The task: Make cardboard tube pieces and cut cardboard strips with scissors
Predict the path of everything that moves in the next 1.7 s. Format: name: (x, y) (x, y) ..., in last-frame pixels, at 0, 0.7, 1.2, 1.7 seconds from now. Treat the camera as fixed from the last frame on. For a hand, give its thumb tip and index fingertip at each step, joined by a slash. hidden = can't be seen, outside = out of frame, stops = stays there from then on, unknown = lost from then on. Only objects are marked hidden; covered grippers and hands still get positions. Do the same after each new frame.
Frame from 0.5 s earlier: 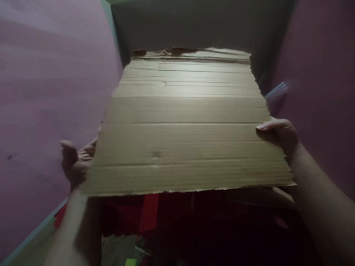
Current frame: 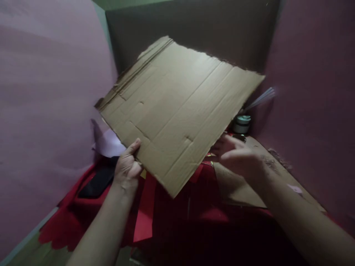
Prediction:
large brown cardboard sheet: (175, 111) (184, 90) (191, 87) (193, 76)
left hand: (139, 143)/(140, 137) (161, 160)/(158, 153) (157, 187)/(149, 170) (161, 165)/(163, 159)
right hand: (220, 147)/(213, 131) (215, 139)/(215, 129) (220, 144)/(221, 135) (222, 143)/(223, 132)

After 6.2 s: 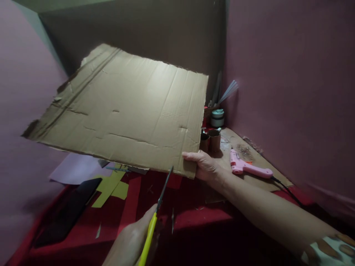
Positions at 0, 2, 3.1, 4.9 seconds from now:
large brown cardboard sheet: (130, 109) (115, 112) (117, 112) (118, 116)
scissors with yellow and red handles: (154, 218) hidden (145, 200) hidden
right hand: (182, 155)/(176, 145) (166, 149)/(164, 145) (164, 150)/(163, 144) (161, 154)/(163, 147)

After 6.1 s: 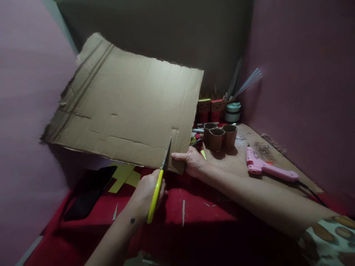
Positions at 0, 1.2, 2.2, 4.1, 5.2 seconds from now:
large brown cardboard sheet: (132, 109) (140, 121) (144, 128) (138, 124) (139, 125)
scissors with yellow and red handles: (160, 177) (158, 177) (161, 179) (174, 185) (172, 180)
left hand: (165, 180)/(165, 184) (162, 188)/(164, 187) (169, 188)/(167, 187) (174, 179)/(177, 189) (172, 181)/(174, 181)
right hand: (171, 156)/(171, 147) (175, 137)/(178, 133) (178, 133)/(179, 131) (187, 141)/(188, 138) (186, 141)/(184, 136)

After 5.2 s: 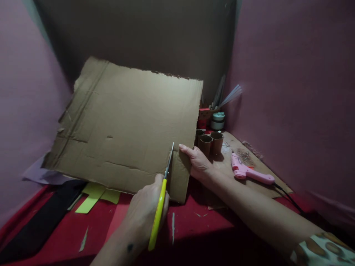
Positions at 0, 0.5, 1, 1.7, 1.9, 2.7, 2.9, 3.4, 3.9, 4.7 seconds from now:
large brown cardboard sheet: (129, 128) (128, 128) (127, 128) (125, 129) (123, 131) (139, 136) (138, 137) (137, 143) (139, 142) (136, 149)
scissors with yellow and red handles: (163, 191) (163, 191) (162, 193) (160, 191) (156, 193) (153, 190) (149, 188) (154, 187) (157, 180) (161, 187)
left hand: (163, 191)/(165, 191) (164, 190)/(164, 192) (164, 191)/(165, 192) (169, 189)/(168, 194) (172, 193)/(167, 197) (169, 195)/(167, 188) (166, 199)/(167, 197) (164, 202)/(168, 194) (169, 188)/(169, 194) (169, 193)/(167, 198)

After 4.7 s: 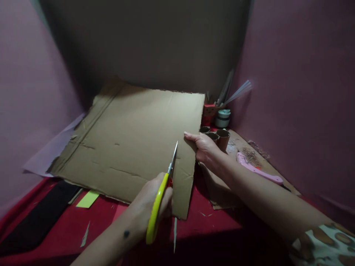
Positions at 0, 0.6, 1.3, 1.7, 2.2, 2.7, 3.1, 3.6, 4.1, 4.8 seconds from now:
large brown cardboard sheet: (139, 144) (139, 144) (139, 145) (137, 145) (133, 149) (136, 143) (135, 145) (133, 145) (134, 142) (139, 154)
scissors with yellow and red handles: (164, 185) (163, 179) (164, 174) (164, 175) (162, 176) (167, 164) (166, 168) (164, 160) (167, 154) (167, 164)
left hand: (173, 191)/(171, 196) (177, 190)/(174, 187) (173, 186)/(175, 188) (175, 173)/(172, 181) (174, 186)/(174, 186) (177, 175)/(177, 183) (178, 165)/(175, 173) (173, 173)/(174, 174) (177, 162)/(174, 171) (178, 165)/(171, 172)
right hand: (183, 133)/(185, 131) (186, 135)/(187, 133) (186, 137)/(187, 134) (185, 138)/(187, 134) (184, 139)/(185, 135) (185, 136)/(186, 133) (184, 137)/(184, 133) (184, 138)/(183, 133) (184, 138)/(185, 132) (193, 122)/(194, 122)

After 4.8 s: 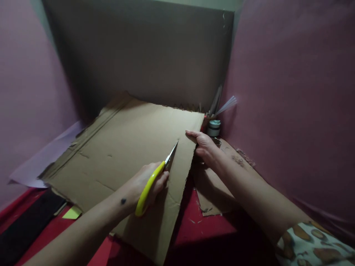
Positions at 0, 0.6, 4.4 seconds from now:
large brown cardboard sheet: (133, 163) (131, 161) (181, 138)
scissors with yellow and red handles: (159, 172) (158, 174) (124, 227)
left hand: (169, 172)/(163, 180) (171, 187)/(168, 183) (126, 238)/(134, 238)
right hand: (185, 132)/(186, 132) (187, 132)/(188, 132) (171, 171)/(172, 172)

